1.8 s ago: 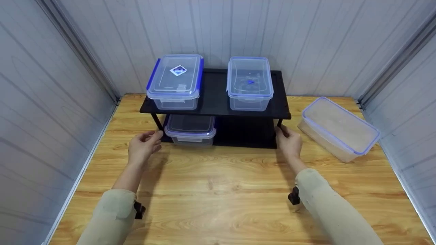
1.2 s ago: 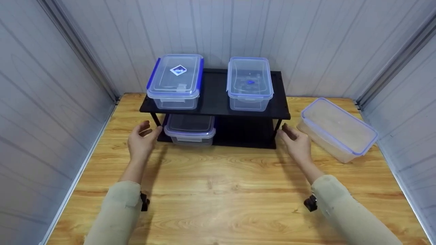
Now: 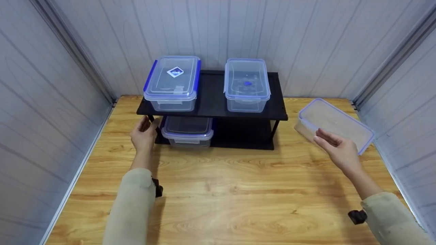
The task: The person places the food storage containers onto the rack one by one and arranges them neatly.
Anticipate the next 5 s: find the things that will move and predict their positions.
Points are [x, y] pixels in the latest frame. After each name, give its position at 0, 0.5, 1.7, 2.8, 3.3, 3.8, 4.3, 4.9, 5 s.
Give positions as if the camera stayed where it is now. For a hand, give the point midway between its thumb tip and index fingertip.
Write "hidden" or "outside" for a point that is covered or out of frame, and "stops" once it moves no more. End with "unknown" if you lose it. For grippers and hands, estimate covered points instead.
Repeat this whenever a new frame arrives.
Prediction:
clear food container with thin blue-rimmed lid: [334, 130] [334, 130] [334, 130] [329, 133] [323, 135] [320, 137] stops
right hand: [315, 132] [339, 134] [347, 141] [333, 149] [323, 152] [317, 154] [318, 153] [348, 132] [351, 132]

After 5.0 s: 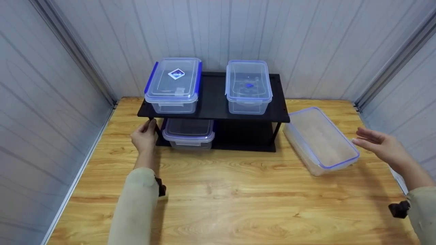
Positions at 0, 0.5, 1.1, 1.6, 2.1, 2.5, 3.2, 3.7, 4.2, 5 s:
clear food container with thin blue-rimmed lid: [321, 141] [321, 141] [320, 142] [318, 142] [315, 142] [313, 144] [312, 146] [315, 153] [315, 163] [300, 180]
right hand: [354, 134] [354, 143] [351, 148] [348, 153] [341, 157] [338, 160] [337, 164] [340, 173] [341, 184] [329, 198]

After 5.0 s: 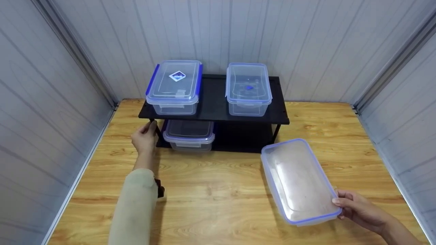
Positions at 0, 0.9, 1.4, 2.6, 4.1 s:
clear food container with thin blue-rimmed lid: [299, 182] [259, 170] [252, 150] [243, 134] [243, 132]
right hand: [329, 199] [286, 187] [277, 169] [262, 144] [275, 145]

